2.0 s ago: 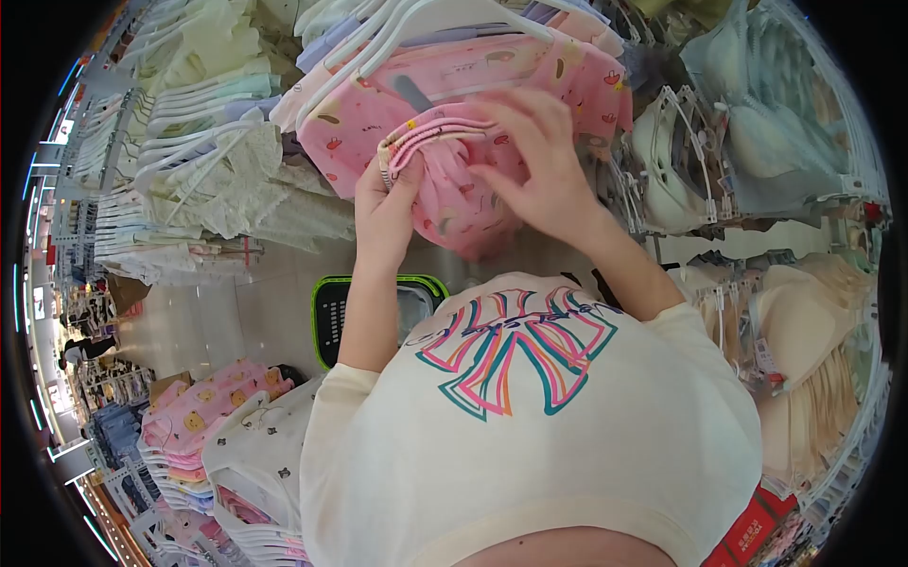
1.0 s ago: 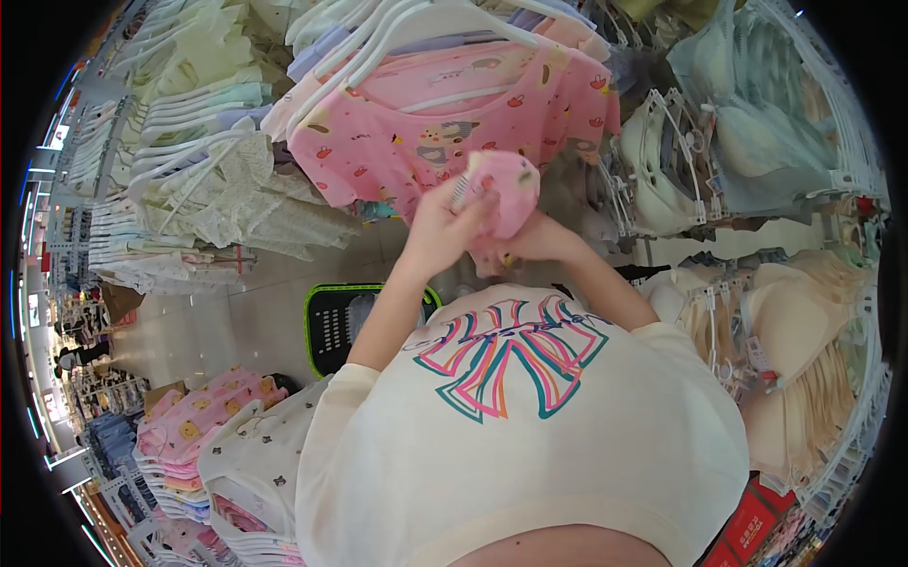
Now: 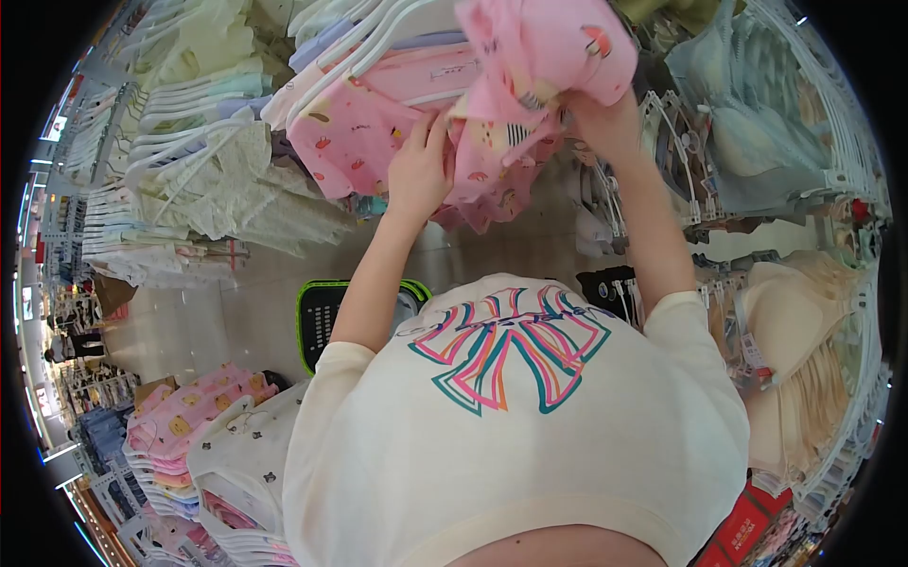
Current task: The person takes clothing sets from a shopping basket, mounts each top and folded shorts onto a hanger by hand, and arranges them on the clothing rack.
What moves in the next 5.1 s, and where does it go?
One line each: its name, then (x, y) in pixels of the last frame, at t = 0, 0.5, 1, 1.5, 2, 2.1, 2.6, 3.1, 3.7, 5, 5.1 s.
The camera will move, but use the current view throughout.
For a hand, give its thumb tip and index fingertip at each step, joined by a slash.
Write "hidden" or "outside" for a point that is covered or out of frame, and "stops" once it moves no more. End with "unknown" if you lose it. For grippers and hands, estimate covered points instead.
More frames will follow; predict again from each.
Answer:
pink patterned shorts: (532, 71) (482, 67) (500, 104) (456, 111) (468, 100) (465, 99) (472, 93) (495, 60) (482, 89) (483, 124) (486, 123)
pink patterned top: (426, 142) (421, 134) (422, 150) (434, 162) (440, 158) (439, 158) (430, 156) (427, 162) (427, 162) (399, 121) (399, 121)
left hand: (447, 149)/(446, 118) (464, 178)/(453, 140) (467, 166)/(464, 156) (478, 174)/(475, 168) (475, 181)/(479, 165) (476, 180)/(480, 162) (476, 189)/(480, 161) (480, 200)/(482, 176) (482, 198)/(482, 174) (450, 164)/(442, 133) (448, 170)/(440, 148)
right hand: (555, 83)/(549, 68) outside (498, 121)/(491, 105) (465, 152)/(455, 142) (477, 146)/(449, 126) (477, 141)/(450, 125) (483, 133)/(466, 111) (500, 97)/(494, 82) (471, 115)/(460, 91) (524, 128)/(527, 75) (528, 131)/(535, 75)

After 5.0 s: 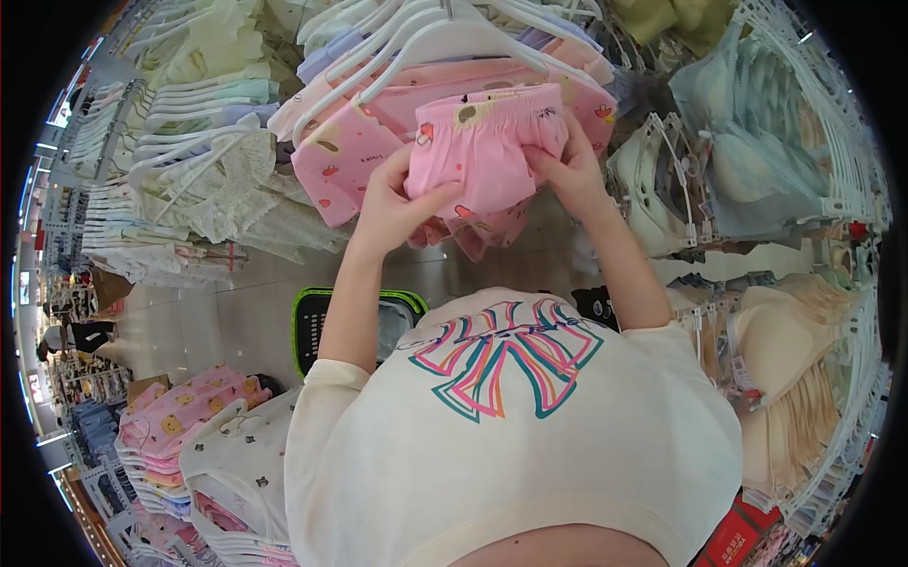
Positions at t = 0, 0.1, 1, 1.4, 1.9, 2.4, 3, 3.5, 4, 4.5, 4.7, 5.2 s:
pink patterned shorts: (487, 149) (490, 148) (485, 153) (461, 93) (478, 131) (468, 129) (454, 117) (465, 128) (477, 124) (423, 120) (414, 118) (432, 149)
pink patterned top: (404, 142) (404, 142) (404, 142) (404, 142) (464, 185) (461, 186) (455, 179) (460, 179) (461, 184) (456, 161) (447, 157) (443, 159)
left hand: (453, 187)/(446, 156) (451, 192)/(443, 170) (455, 173)/(442, 135) (439, 117)/(425, 108) (445, 126)/(434, 123) (445, 129)/(430, 129) (387, 122)/(387, 121) (448, 129)/(428, 137) (445, 130)/(437, 111) (442, 210)/(443, 170) (427, 174)/(431, 136) (430, 215)/(433, 198)
right hand: (527, 155)/(532, 100) (531, 158)/(540, 100) (524, 161)/(520, 132) (487, 90)/(471, 66) (492, 117)/(492, 111) (490, 130)/(491, 97) (514, 101)/(498, 86) (491, 133)/(489, 115) (520, 116)/(506, 99) (456, 131)/(439, 116) (441, 119)/(428, 104) (438, 132)/(427, 119)

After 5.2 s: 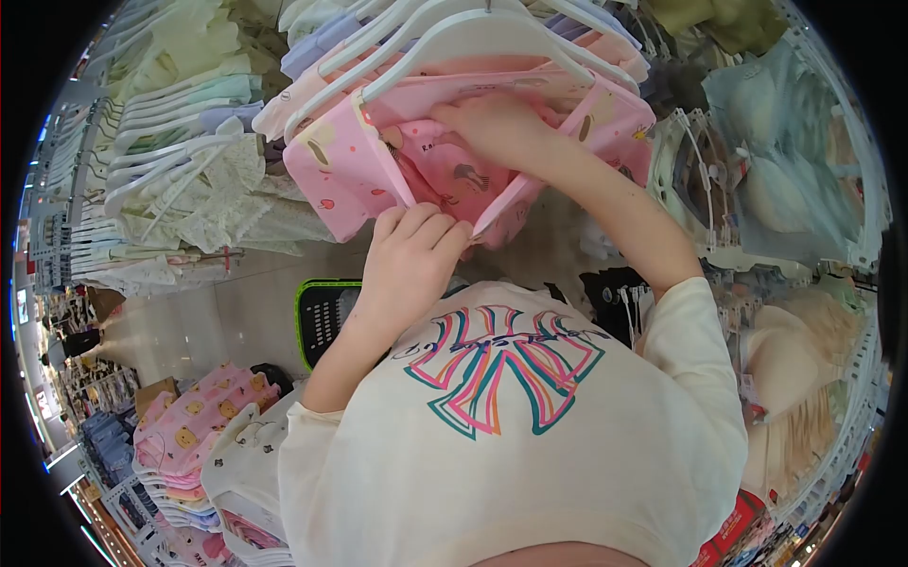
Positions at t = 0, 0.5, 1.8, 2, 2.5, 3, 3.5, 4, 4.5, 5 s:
pink patterned shorts: (451, 159) (451, 167) (485, 153) (479, 143) (484, 132) (472, 142) (472, 142) (472, 142) hidden hidden
pink patterned top: (468, 177) (464, 184) (476, 189) (479, 187) (484, 183) (475, 196) (475, 196) (471, 179) (480, 180) (477, 157)
empty white plastic hanger: hidden hidden hidden hidden hidden hidden (561, 29) (543, 6) outside outside
left hand: (457, 247)/(461, 230) (453, 267)/(462, 238) (445, 191)/(447, 173) (439, 158)/(438, 140) (470, 143)/(447, 137) (418, 124)/(409, 96) (391, 108)/(376, 96) (384, 101)/(377, 86) (395, 129)/(382, 112) (396, 103)/(381, 93)
right hand: (457, 137)/(443, 121) (460, 131)/(463, 123) (555, 134)/(551, 130) (532, 123)/(519, 115) (513, 124)/(511, 113) (539, 127)/(535, 106) (557, 79)/(558, 62) (592, 45)/(595, 21) (582, 49)/(577, 32) (812, 87)/(820, 76)

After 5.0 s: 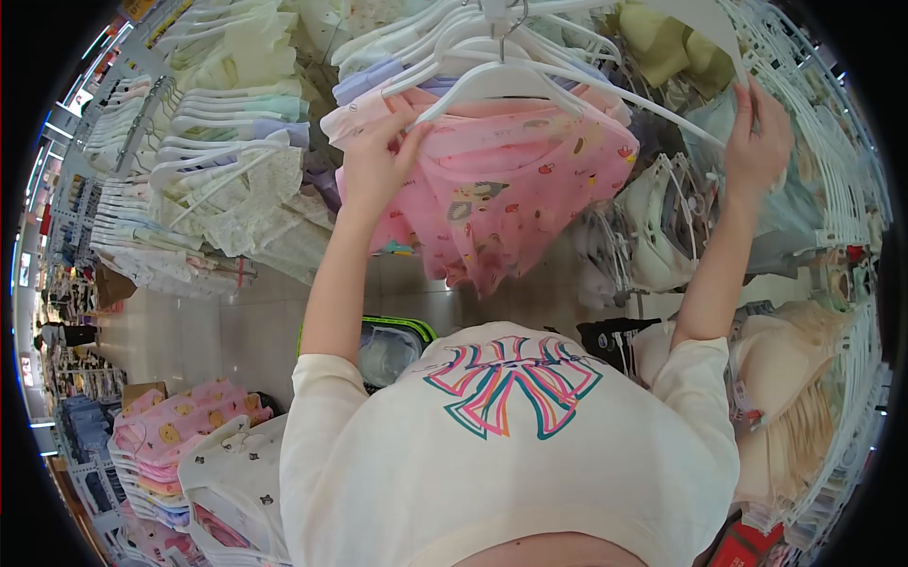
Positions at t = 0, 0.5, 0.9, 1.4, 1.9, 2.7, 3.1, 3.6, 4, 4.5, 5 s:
empty white plastic hanger: (645, 43) (655, 80) (749, 158) (528, 112) (510, 125) (420, 129) stops
translucent plastic bag: hidden hidden hidden hidden (363, 356) (363, 356) (363, 356) (357, 349) (352, 350) (288, 321) (294, 353)
left hand: (430, 127)/(419, 119) (414, 114)/(411, 105) (422, 92)/(413, 84) (401, 88)/(397, 81) (344, 369)/(344, 372) (360, 378)/(360, 380) (343, 364)/(344, 368) (353, 359)/(339, 360) (342, 360)/(344, 363) (302, 336)/(303, 337) (333, 354)/(320, 342)
right hand: (740, 86)/(746, 75) (726, 142)/(736, 131) (800, 285)/(814, 280) (631, 104)/(626, 83) (577, 101)/(571, 84) (411, 322)/(399, 319) (389, 321)/(383, 320) (409, 321)/(405, 319) (402, 326)/(398, 325) (356, 339)/(355, 337) (400, 336)/(397, 333)

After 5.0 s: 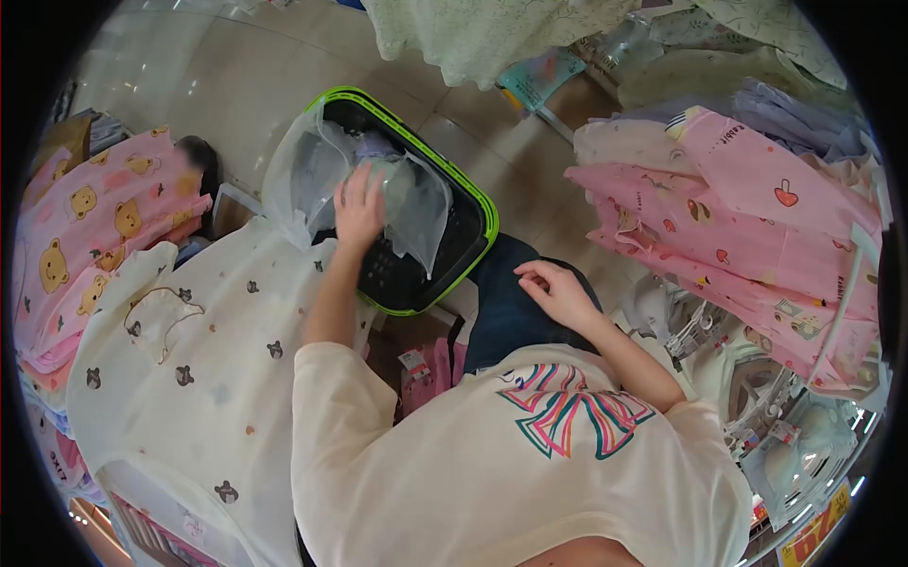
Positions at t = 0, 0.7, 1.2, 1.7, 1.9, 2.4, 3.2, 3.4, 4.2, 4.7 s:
translucent plastic bag: (309, 173) (281, 147) stops
translucent plastic bag: (420, 213) (433, 217) (345, 169) (356, 168) stops
translucent plastic clothing bag: (390, 191) (390, 191) (390, 191) (390, 191) (406, 206) (411, 200) (457, 232) (455, 242) (458, 224) (411, 217)
pale green garment: (381, 186) (381, 186) hidden hidden hidden hidden (455, 228) (454, 240) (439, 213) (407, 208)
left hand: (366, 196)/(360, 168) (445, 219)/(395, 213) (258, 188)/(260, 175) (402, 195)/(404, 175) (388, 201)/(378, 176) (427, 218)/(410, 209) (418, 232)/(412, 230) (425, 247)/(420, 235) (402, 219)/(398, 212) (415, 227)/(386, 202)
right hand: (526, 285)/(521, 274) (518, 290)/(515, 280) (547, 261)/(544, 250) (548, 275)/(545, 264) (545, 278)/(542, 268) (551, 261)/(549, 255) (549, 297)/(546, 283) (522, 260)/(534, 235) (480, 236)/(482, 238) (503, 243)/(500, 240)

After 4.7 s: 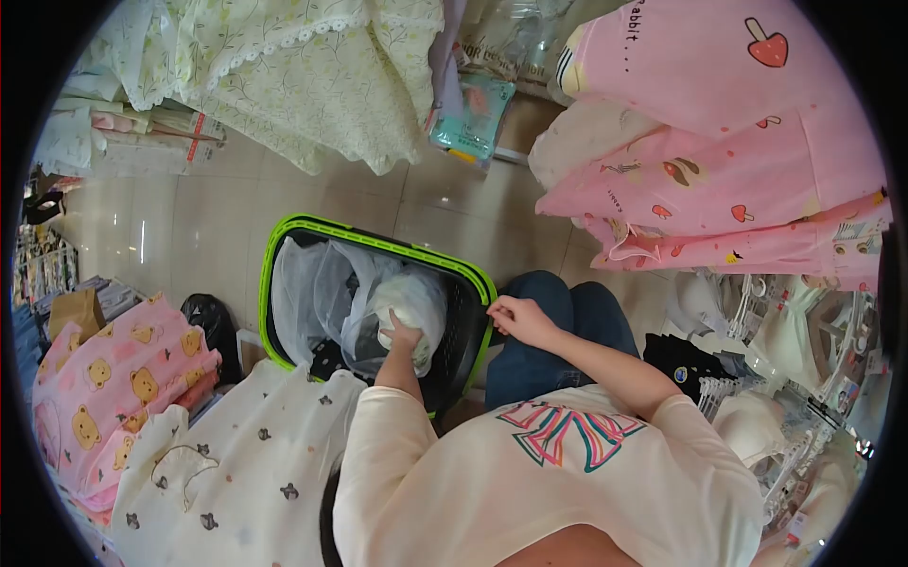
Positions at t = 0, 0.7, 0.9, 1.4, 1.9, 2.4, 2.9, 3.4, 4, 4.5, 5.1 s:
translucent plastic clothing bag: (404, 319) (353, 384) (353, 384) (381, 303) (389, 301) (409, 313) (398, 307) (422, 325) (399, 304) stops
pale green garment: (404, 309) (424, 361) (446, 382) (548, 353) (569, 323) (557, 335) (530, 427) (721, 503) (770, 486) (715, 433) (529, 475)
pale green garment: hidden hidden hidden (364, 308) (367, 310) (392, 318) (390, 337) (421, 368) (388, 389) (425, 375) (429, 363)
left hand: (420, 325)/(383, 310) (455, 361)/(463, 363) (481, 371)/(495, 363) (388, 324)/(382, 317) (388, 315)/(385, 317) (409, 316)/(400, 322) (407, 353)/(395, 360) (442, 386)/(424, 371) (389, 390)/(374, 382) (438, 381)/(433, 374) (481, 385)/(491, 373)
right hand: (495, 316)/(493, 314) (533, 382)/(526, 365) (502, 414)/(473, 372) (580, 349)/(561, 290) (595, 337)/(578, 279) (592, 347)/(575, 277) (576, 442)/(541, 374) (707, 498)/(701, 441) (756, 468)/(767, 424) (718, 436)/(709, 386) (584, 454)/(500, 402)

